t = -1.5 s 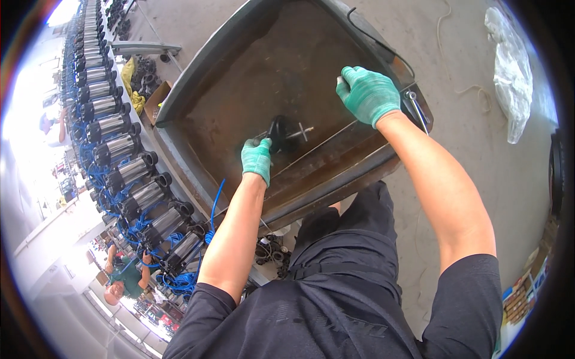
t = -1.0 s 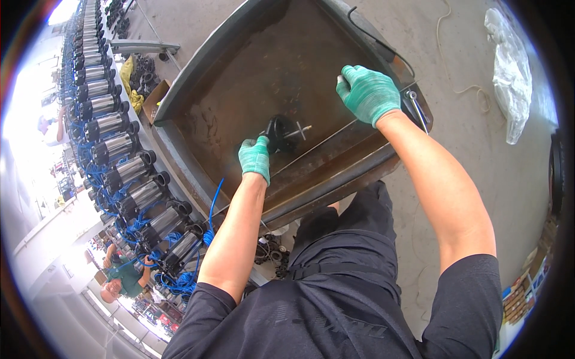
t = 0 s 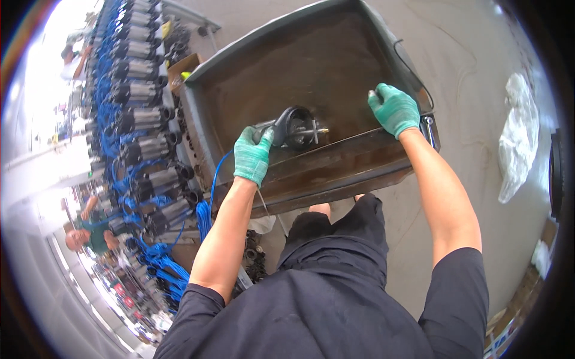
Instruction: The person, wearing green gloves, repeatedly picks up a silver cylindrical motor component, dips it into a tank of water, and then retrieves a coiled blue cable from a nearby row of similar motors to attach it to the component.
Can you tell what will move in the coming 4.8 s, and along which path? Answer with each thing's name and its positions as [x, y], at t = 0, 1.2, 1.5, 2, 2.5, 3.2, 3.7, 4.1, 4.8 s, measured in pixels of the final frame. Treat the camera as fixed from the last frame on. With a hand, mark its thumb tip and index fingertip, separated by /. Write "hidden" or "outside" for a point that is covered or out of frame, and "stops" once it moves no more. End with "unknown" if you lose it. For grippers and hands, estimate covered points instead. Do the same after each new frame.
silver and black pump motor: [283, 130] [277, 202] [289, 190] [289, 191] [285, 196] [280, 201] [287, 193] [285, 195] [283, 197]
metal T-handle rod: hidden [227, 215] [237, 204] [240, 204] [239, 203] [236, 206] [243, 199] stops
metal T-handle rod: [313, 132] [348, 173] [356, 170] [365, 163] [367, 166] [362, 168] [369, 165] [367, 166] [364, 169]
left hand: [272, 133]/[264, 139] [308, 196]/[297, 188] [239, 210]/[227, 196] [238, 188]/[244, 194] [238, 192]/[241, 189] [243, 205]/[240, 192] [238, 184]/[247, 189] [238, 186]/[245, 191] [231, 188]/[237, 198]
right hand: [374, 92]/[381, 95] [351, 166]/[350, 172] [358, 180]/[360, 169] [367, 174]/[367, 162] [365, 156]/[370, 170] [364, 169]/[355, 155] [367, 178]/[360, 167] [361, 164]/[358, 162] [364, 168]/[353, 153]

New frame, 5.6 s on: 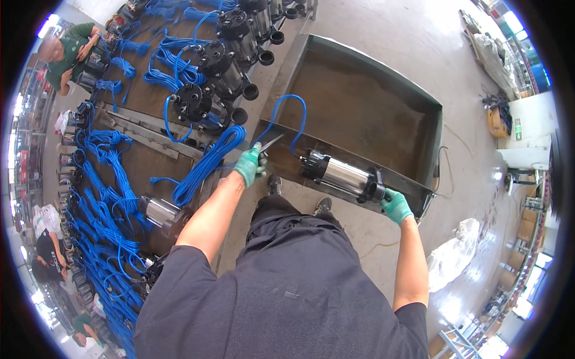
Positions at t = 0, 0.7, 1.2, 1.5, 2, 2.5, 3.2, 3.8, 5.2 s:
silver and black pump motor: [343, 176] [342, 176] [342, 176] [342, 176] [333, 168] [350, 178] [358, 180] [329, 156] [174, 176]
coiled blue cable: [208, 164] [208, 164] [209, 158] [230, 146] [212, 164] [212, 164] [212, 164] [213, 165] [87, 169]
metal T-handle rod: [387, 197] [382, 197] [417, 206] hidden hidden hidden hidden hidden hidden
left hand: [258, 141]/[261, 153] [258, 124]/[254, 115] [244, 130]/[245, 133] [234, 144]/[236, 148] [158, 156]/[170, 155] [229, 153]/[234, 155] [243, 175]/[241, 168] [212, 146]/[232, 150] [94, 160]/[90, 162]
right hand: [381, 198]/[379, 197] [392, 200]/[392, 193] [415, 214]/[419, 209] [391, 188]/[393, 185] [368, 182]/[366, 173] [367, 184]/[371, 176] [361, 181]/[367, 170] [370, 174]/[368, 167] [188, 178]/[191, 175]

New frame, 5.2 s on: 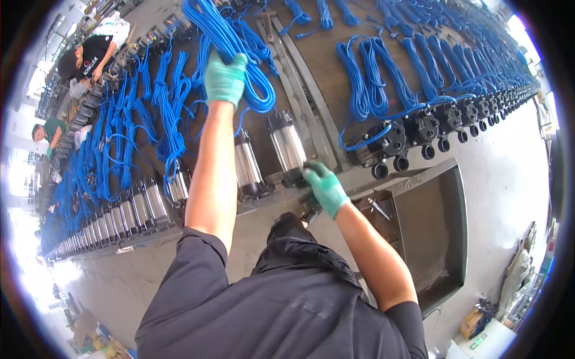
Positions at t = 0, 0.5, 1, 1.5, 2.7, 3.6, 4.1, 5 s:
silver and black pump motor: [379, 146] [379, 146] [380, 147] [405, 245] [377, 255] [376, 249] stops
coiled blue cable: [229, 52] [265, 71] stops
coiled blue cable: [353, 81] [353, 81] [353, 81] [391, 108] [360, 142] stops
metal T-handle rod: hidden hidden hidden hidden hidden [385, 303] [385, 293] [383, 291]
left hand: [245, 54]/[236, 49] [343, 114]/[330, 127] [388, 113]/[390, 124] [428, 232]/[410, 245] [370, 239]/[371, 225] [369, 247]/[375, 225] [368, 243]/[373, 220] [370, 247]/[376, 224]
right hand: [306, 170]/[304, 165] [383, 249]/[379, 244] [380, 280]/[377, 274] [379, 261]/[384, 246] [387, 305]/[390, 307] [383, 312]/[384, 308] [388, 299]/[388, 295] [393, 293]/[380, 294]

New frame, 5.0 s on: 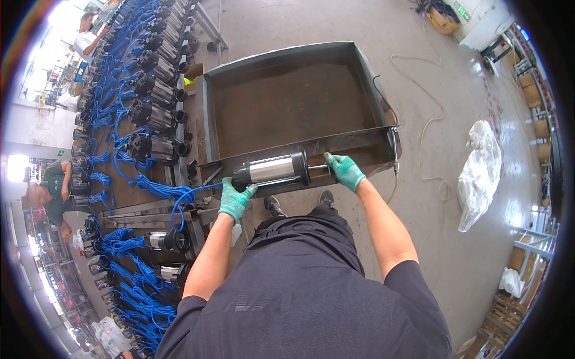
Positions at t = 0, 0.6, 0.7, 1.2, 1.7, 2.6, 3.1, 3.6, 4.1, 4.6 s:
metal air nozzle with hose: [395, 147] [395, 147] [395, 147] [395, 147] [395, 147] [395, 147] [394, 144] [362, 179] [346, 183] [346, 182]
right hand: [324, 155]/[328, 169] [332, 157]/[330, 158] [329, 151]/[325, 158] [328, 153]/[322, 160] [325, 156]/[323, 164] [323, 176]/[332, 170] [385, 150]/[399, 148] [353, 154]/[350, 155] [341, 159]/[337, 161] [341, 158]/[338, 161]

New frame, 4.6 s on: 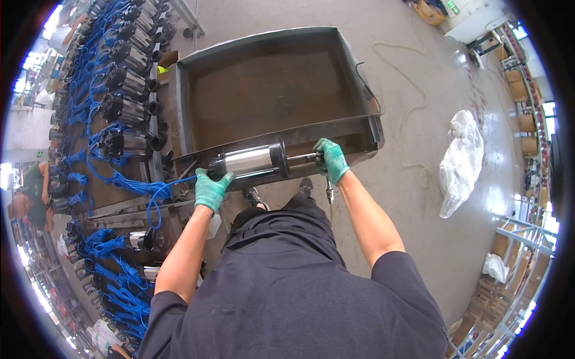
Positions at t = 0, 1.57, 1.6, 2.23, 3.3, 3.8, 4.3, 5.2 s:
metal T-handle rod: [188, 171] [196, 169] [196, 169] [180, 162] [201, 175] stops
metal air nozzle with hose: [326, 172] [375, 136] stops
left hand: [232, 175]/[207, 169] [193, 179]/[190, 172] [194, 178]/[191, 172] [176, 171]/[175, 167] [192, 166]/[201, 171] [203, 177]/[206, 167] [199, 174]/[205, 167] [198, 174]/[205, 162]
right hand: [321, 148]/[317, 151] [271, 130]/[273, 125] stops

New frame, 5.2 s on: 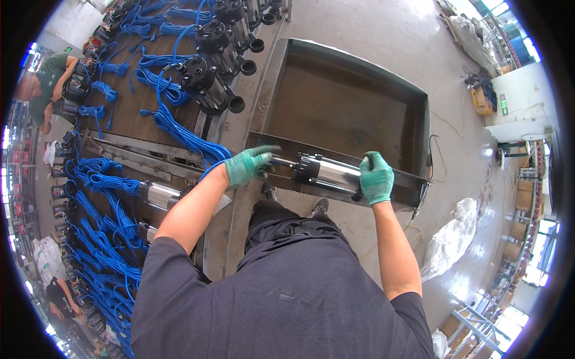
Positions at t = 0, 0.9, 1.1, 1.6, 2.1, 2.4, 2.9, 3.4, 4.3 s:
silver and black pump motor: hidden [334, 175] [335, 175] [334, 175] [334, 175] [334, 175] [331, 173] [312, 167] [346, 179]
metal T-handle rod: [280, 162] [278, 161] [278, 160] [277, 161] [279, 161] [277, 161] [263, 156] [257, 154] hidden
metal air nozzle with hose: [420, 196] [420, 196] [420, 196] [420, 196] [420, 196] [420, 196] [420, 196] [420, 196] [300, 181]
left hand: [273, 158]/[279, 149] [272, 160]/[261, 155] [273, 151]/[270, 163] [270, 169]/[265, 164] [272, 158]/[267, 167] [271, 164]/[272, 150] [257, 155]/[254, 148] [252, 157]/[251, 142] [301, 143]/[308, 150]

